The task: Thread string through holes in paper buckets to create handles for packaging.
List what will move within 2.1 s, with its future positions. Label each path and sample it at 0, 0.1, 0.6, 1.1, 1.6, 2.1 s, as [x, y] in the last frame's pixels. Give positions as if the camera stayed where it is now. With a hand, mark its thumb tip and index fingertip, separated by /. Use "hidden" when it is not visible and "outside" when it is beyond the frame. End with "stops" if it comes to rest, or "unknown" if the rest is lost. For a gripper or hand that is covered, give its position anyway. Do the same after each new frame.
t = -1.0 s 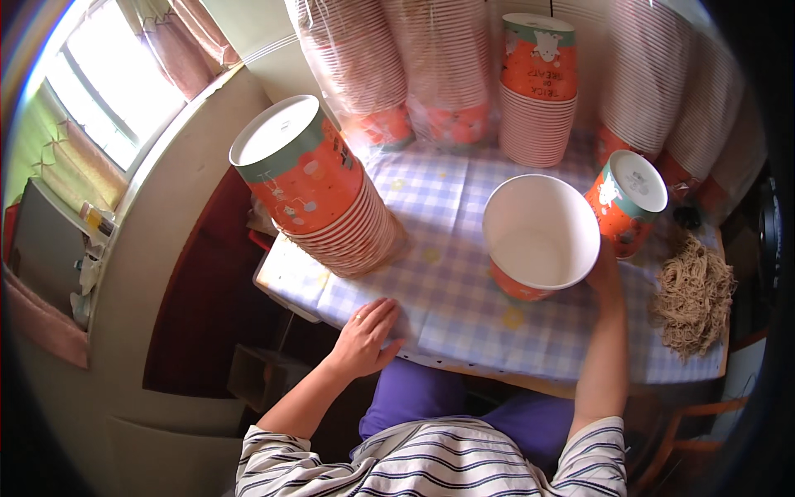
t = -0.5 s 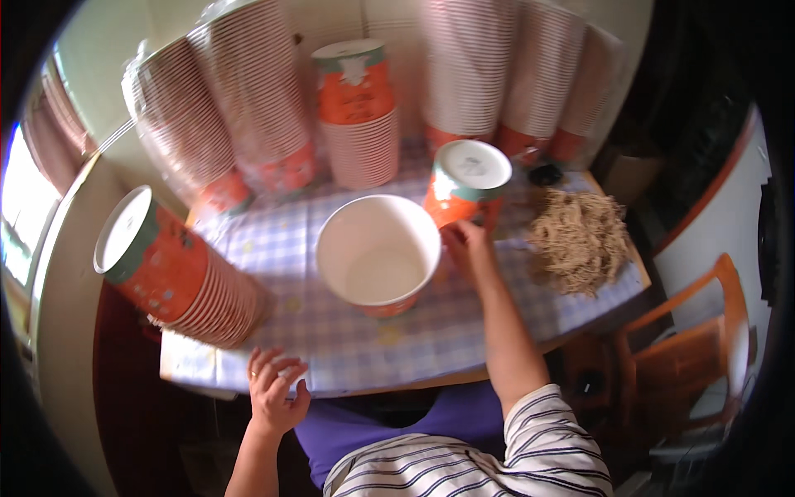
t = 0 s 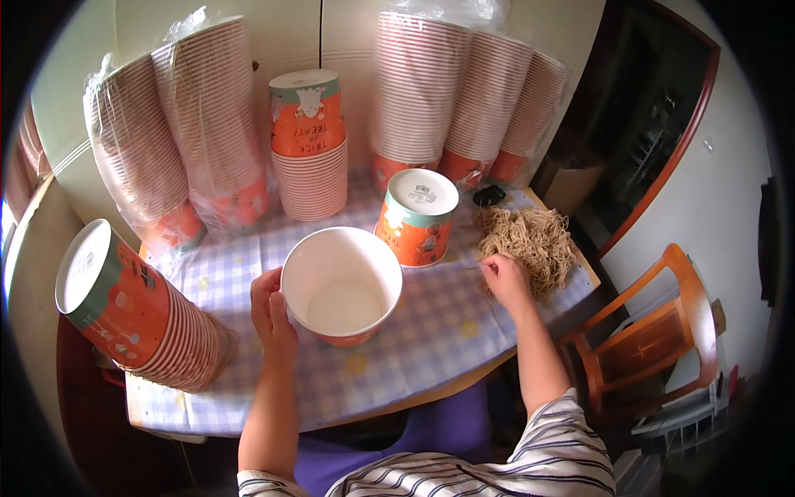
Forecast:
strand of tan twine: hidden [486, 272] [483, 251] [558, 152] [547, 115] [429, 282]
right hand: [483, 267]/[485, 265] [480, 267]/[482, 263] [479, 231]/[481, 233] [561, 64]/[558, 69] outside [403, 256]/[391, 244]

